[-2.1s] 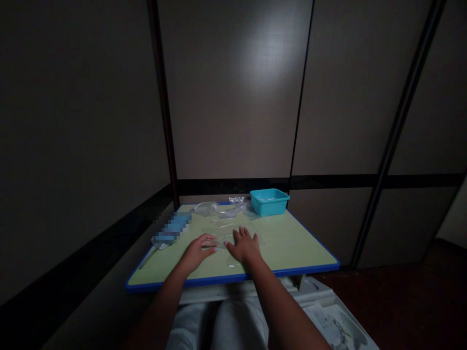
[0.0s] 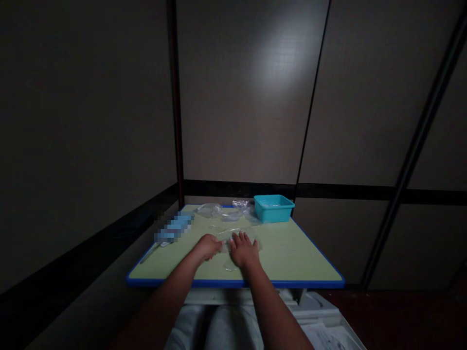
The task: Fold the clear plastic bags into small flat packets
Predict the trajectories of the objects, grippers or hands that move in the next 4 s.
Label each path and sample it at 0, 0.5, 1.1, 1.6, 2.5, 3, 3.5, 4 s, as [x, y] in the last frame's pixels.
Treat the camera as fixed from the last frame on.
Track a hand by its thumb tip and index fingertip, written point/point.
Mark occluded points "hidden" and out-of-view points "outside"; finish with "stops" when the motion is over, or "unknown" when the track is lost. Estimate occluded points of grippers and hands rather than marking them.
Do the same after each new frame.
left hand: [226, 244]/[220, 249] [221, 241]/[217, 249] [218, 238]/[217, 240] [211, 232]/[220, 242] unknown
right hand: [232, 239]/[234, 234] [231, 240]/[235, 233] [231, 239]/[235, 233] [231, 240]/[234, 234] [230, 240]/[234, 235] [241, 237]/[242, 230] [237, 243]/[239, 235] [239, 245]/[242, 235]

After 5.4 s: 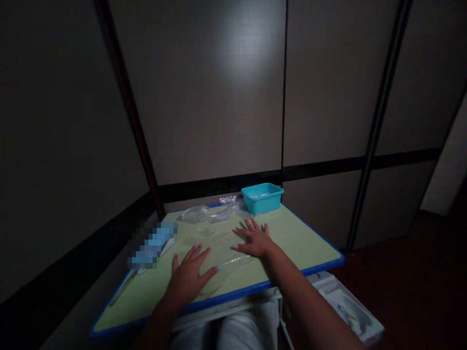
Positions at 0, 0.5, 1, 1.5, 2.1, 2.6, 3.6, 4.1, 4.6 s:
left hand: [215, 268]/[211, 249] [224, 252]/[220, 234] [219, 239]/[214, 227] [207, 227]/[208, 229] [202, 215]/[207, 219] [207, 226]/[206, 226] [206, 229]/[208, 230] [204, 222]/[205, 226] [207, 227]/[208, 233]
right hand: [236, 250]/[237, 229] [240, 256]/[233, 227] [235, 254]/[226, 227] [233, 230]/[230, 227] stops

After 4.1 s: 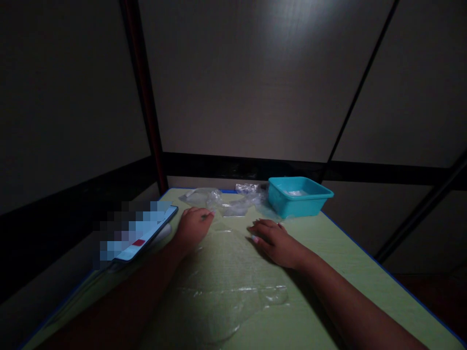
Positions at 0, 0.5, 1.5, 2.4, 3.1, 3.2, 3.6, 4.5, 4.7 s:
clear plastic bag: [228, 272] [228, 269] [229, 270] [235, 268] [228, 255] [228, 254] [232, 249] [236, 248] [236, 247]
left hand: [213, 213]/[213, 217] [217, 220]/[217, 228] [217, 207]/[217, 221] [232, 246]/[233, 223] [226, 241]/[227, 219] [226, 242]/[227, 219] [234, 231]/[238, 230] [233, 237]/[232, 241] [234, 238]/[234, 237]
right hand: [255, 239]/[249, 229] [254, 240]/[249, 229] [254, 241]/[248, 229] [250, 252]/[249, 224] [265, 328]/[235, 315] [264, 322]/[234, 306] [251, 278]/[236, 280] [253, 253]/[247, 249] [254, 253]/[245, 249]

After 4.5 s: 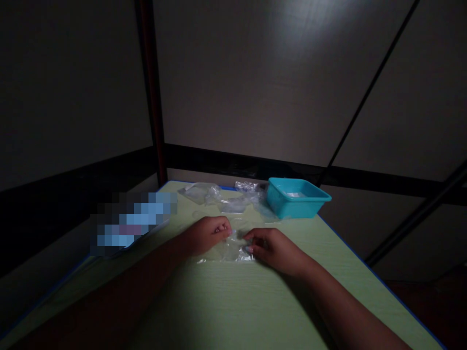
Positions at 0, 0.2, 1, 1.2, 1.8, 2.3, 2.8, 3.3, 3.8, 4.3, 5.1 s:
left hand: [231, 232]/[230, 236] [233, 233]/[232, 233] [225, 232]/[229, 228] [225, 232]/[229, 228] [227, 231]/[232, 219] [235, 264]/[241, 223] [229, 246]/[231, 221] [228, 237]/[230, 218] [217, 220]/[215, 207] [219, 220]/[218, 209] [216, 218]/[210, 205]
right hand: [250, 250]/[244, 245] [252, 250]/[243, 245] [250, 246]/[246, 247] [250, 245]/[246, 247] [256, 231]/[259, 243] [262, 219]/[257, 222] [255, 226]/[247, 238] [245, 248]/[242, 219] [246, 251]/[248, 217] [238, 258]/[242, 220] [256, 232]/[255, 215]

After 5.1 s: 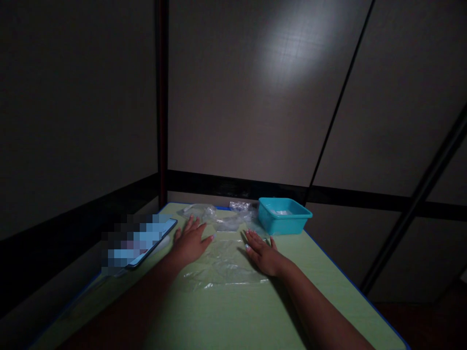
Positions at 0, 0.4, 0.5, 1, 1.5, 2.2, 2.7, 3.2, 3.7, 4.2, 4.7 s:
clear plastic bag: [227, 260] [228, 264] [229, 261] [230, 263] [228, 262] [236, 259] [237, 252] [242, 262] [242, 266] [241, 261] [240, 254]
left hand: [212, 237]/[206, 225] [220, 249]/[217, 228] [221, 256]/[220, 233] [221, 256]/[223, 235] [217, 247]/[218, 231] [231, 285]/[243, 254] [218, 263]/[236, 258] [223, 268]/[234, 273] [225, 263]/[233, 260] [223, 263]/[227, 257] [221, 244]/[216, 248]
right hand: [247, 248]/[246, 232] [248, 249]/[248, 234] [247, 253]/[247, 237] [249, 247]/[246, 237] [256, 310]/[235, 298] unknown

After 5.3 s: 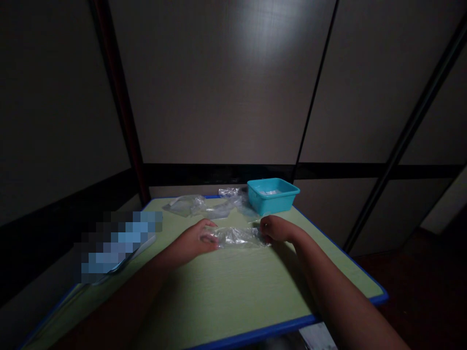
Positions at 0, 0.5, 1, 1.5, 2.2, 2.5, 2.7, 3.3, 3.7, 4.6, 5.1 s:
clear plastic bag: [235, 236] [233, 236] [231, 239] [231, 236] [232, 244] [231, 244] [232, 244] [238, 246] [240, 251] [240, 246] [240, 246]
left hand: [218, 246]/[216, 229] [214, 240]/[215, 231] [215, 235]/[211, 234] [215, 253]/[218, 230] [212, 247]/[212, 234] [212, 236]/[209, 227] [219, 244]/[222, 229] [228, 271]/[240, 248] [229, 280]/[241, 255] unknown
right hand: [264, 232]/[262, 236] [264, 232]/[263, 237] [264, 232]/[261, 235] [258, 217]/[259, 223] [259, 228]/[261, 232] [260, 234]/[263, 237] [261, 234]/[264, 237] [262, 233]/[267, 239] [267, 243]/[271, 246] [265, 233]/[271, 239] [263, 230]/[270, 238]

